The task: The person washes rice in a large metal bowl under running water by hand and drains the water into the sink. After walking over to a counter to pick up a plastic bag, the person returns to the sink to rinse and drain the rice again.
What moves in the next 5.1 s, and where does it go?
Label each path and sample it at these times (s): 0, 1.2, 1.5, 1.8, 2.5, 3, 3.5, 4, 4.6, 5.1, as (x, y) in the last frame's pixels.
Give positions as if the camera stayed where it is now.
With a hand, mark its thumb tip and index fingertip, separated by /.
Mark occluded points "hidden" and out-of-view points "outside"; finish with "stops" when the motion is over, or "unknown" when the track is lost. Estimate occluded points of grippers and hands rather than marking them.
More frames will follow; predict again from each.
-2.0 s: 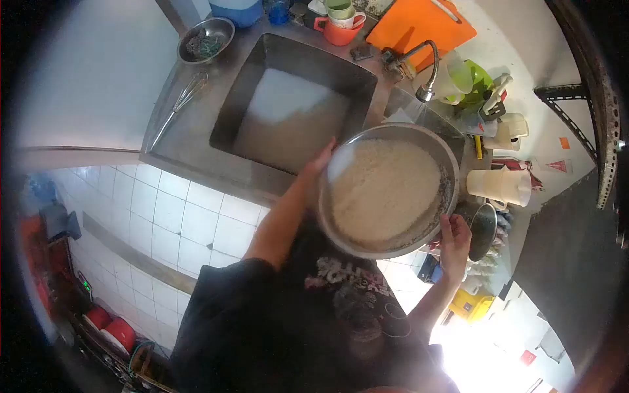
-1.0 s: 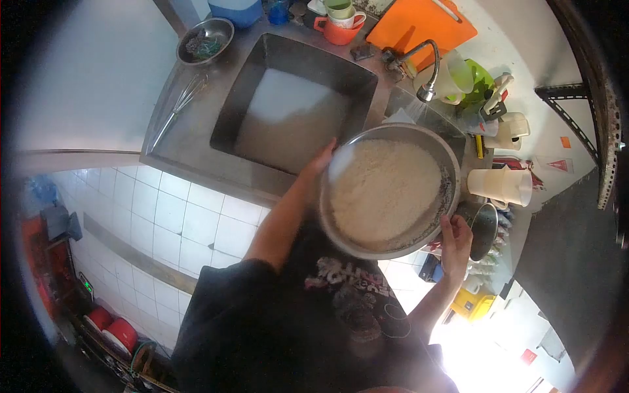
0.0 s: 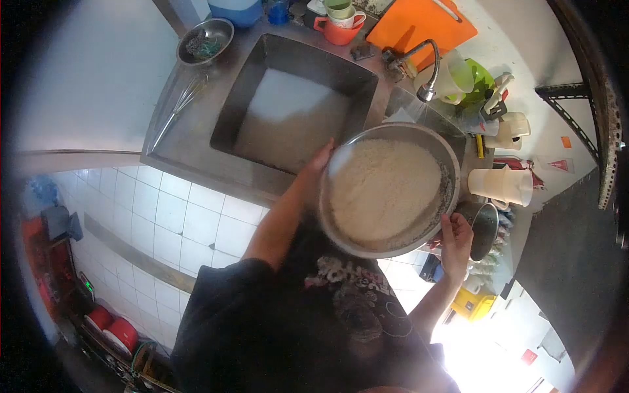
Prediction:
large metal bowl of rice: (389, 190) (388, 189) (387, 189) (388, 188) (388, 188) (389, 191) (389, 196) (386, 196) (372, 165) (361, 156)
left hand: (333, 138)/(343, 149) (330, 143)/(343, 149) (328, 143)/(340, 149) (329, 143)/(341, 149) (333, 140)/(346, 148) (331, 140)/(345, 148) (312, 117)/(321, 120) (328, 102)/(321, 115) (361, 203)/(374, 183) (348, 214)/(356, 201)
right hand: (446, 214)/(441, 221) (445, 215)/(440, 221) (444, 214)/(440, 222) (444, 213)/(440, 220) (443, 211)/(440, 217) (446, 219)/(442, 226) (443, 234)/(435, 238) (432, 234)/(425, 236) (410, 212)/(401, 208) (393, 207)/(392, 200)

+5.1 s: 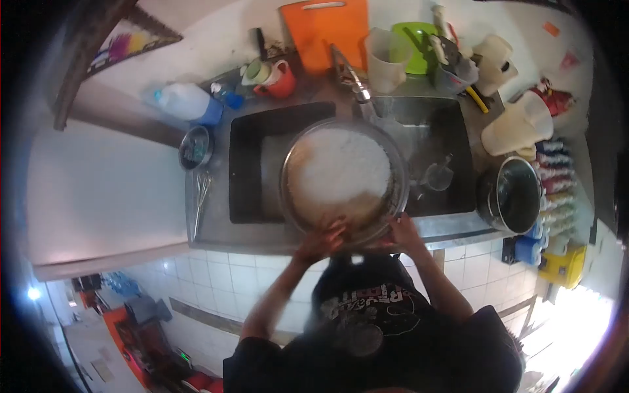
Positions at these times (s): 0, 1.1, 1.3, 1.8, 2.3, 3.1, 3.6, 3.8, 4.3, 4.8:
large metal bowl of rice: (344, 183) (347, 167) stops
left hand: (342, 241)/(345, 228) (347, 212)/(347, 187) (331, 160)/(309, 142) (333, 142)/(334, 141) (336, 142)/(341, 135) (337, 137)/(325, 131) (331, 128)/(346, 130) (345, 151)/(347, 139) (336, 143)/(337, 148) (346, 138)/(350, 135)
right hand: (390, 218)/(393, 210) (359, 141)/(365, 123) (367, 147)/(372, 130) (354, 137)/(365, 135) (346, 144)/(351, 135) (351, 136)/(366, 130) (345, 151)/(349, 145) (332, 179)/(340, 155) (360, 156)/(368, 149) (337, 181)/(347, 160)

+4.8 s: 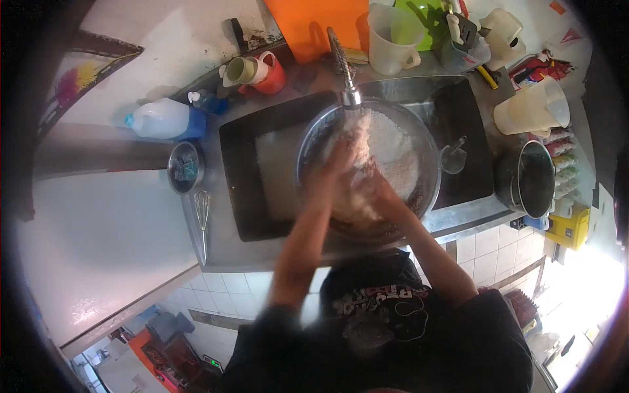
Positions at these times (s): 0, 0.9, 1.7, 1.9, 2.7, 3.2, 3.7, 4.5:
left hand: (360, 137)/(362, 131) (353, 146)/(370, 139) (343, 147)/(334, 149) (359, 154)/(355, 140) (359, 160)/(343, 146) (360, 164)/(349, 154) (350, 155)/(339, 141) (377, 188)/(362, 166)
right hand: (357, 189)/(363, 162) (375, 145)/(372, 138) (372, 149)/(384, 148) (366, 147)/(364, 142) (376, 169)/(381, 147) (380, 170)/(379, 144) (376, 160)/(371, 143) (327, 138)/(328, 135)

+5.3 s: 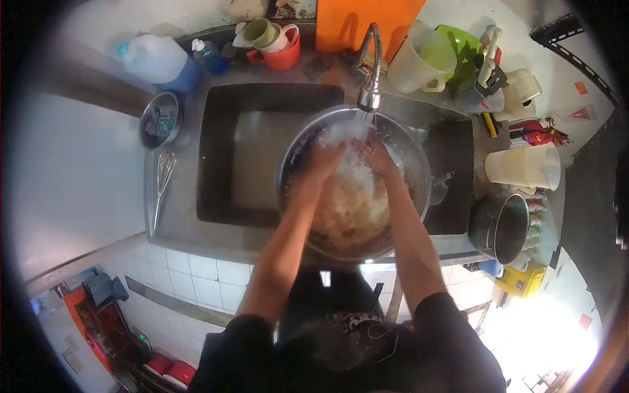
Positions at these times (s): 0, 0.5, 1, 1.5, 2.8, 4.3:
left hand: (346, 144)/(325, 132) (345, 196)/(341, 164) (330, 185)/(320, 154) (332, 158)/(327, 129) (349, 150)/(341, 148) (352, 146)/(348, 130)
right hand: (355, 142)/(363, 130) (362, 198)/(361, 164) (367, 187)/(383, 156) (367, 147)/(378, 135) (361, 170)/(373, 159) (351, 194)/(350, 171)

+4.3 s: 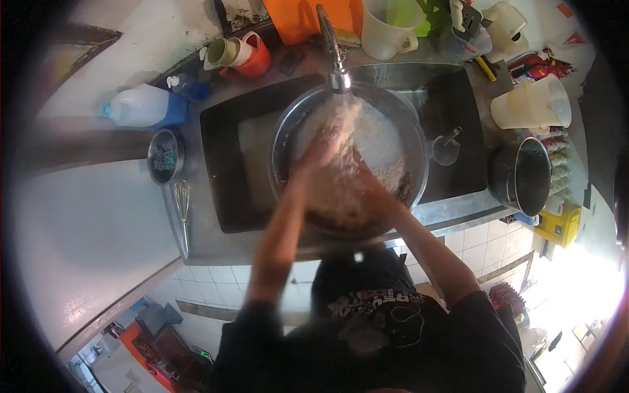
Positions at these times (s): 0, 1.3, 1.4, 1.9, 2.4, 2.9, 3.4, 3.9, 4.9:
left hand: (339, 130)/(333, 115) (331, 163)/(322, 143) (334, 158)/(326, 140) (341, 152)/(339, 138) (340, 142)/(330, 131) (337, 157)/(332, 142) (336, 132)/(336, 135) (355, 136)/(356, 120) (338, 134)/(335, 123)
right hand: (347, 178)/(343, 155) (372, 166)/(377, 145) (368, 156)/(377, 138) (365, 160)/(371, 137) (365, 143)/(364, 125) (357, 156)/(353, 137) (358, 126)/(357, 126) (355, 177)/(350, 155) (350, 194)/(344, 164)

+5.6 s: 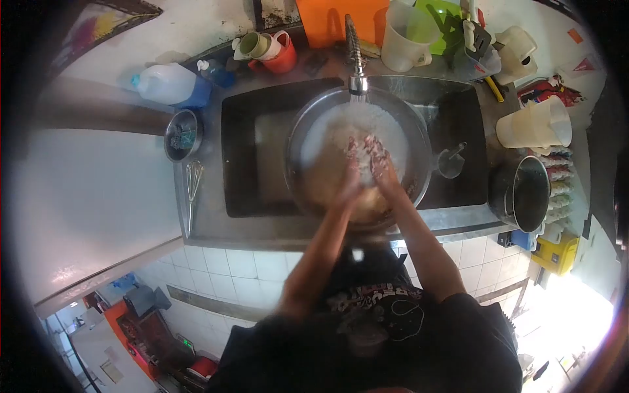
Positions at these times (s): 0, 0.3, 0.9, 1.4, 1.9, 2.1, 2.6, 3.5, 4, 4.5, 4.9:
left hand: (352, 145)/(365, 140) (349, 152)/(344, 135) (341, 158)/(339, 148) (341, 184)/(336, 178) (348, 154)/(342, 136) (354, 126)/(342, 103) (344, 149)/(339, 125) (339, 164)/(339, 134) (345, 173)/(342, 143) (335, 153)/(331, 131) (341, 126)/(338, 123)
right hand: (372, 148)/(373, 140) (375, 166)/(372, 148) (378, 169)/(377, 145) (379, 183)/(378, 166) (374, 157)/(381, 138) (358, 132)/(368, 113) (369, 135)/(369, 118) (371, 168)/(369, 137) (359, 169)/(360, 143) (374, 158)/(381, 129) (355, 127)/(357, 123)

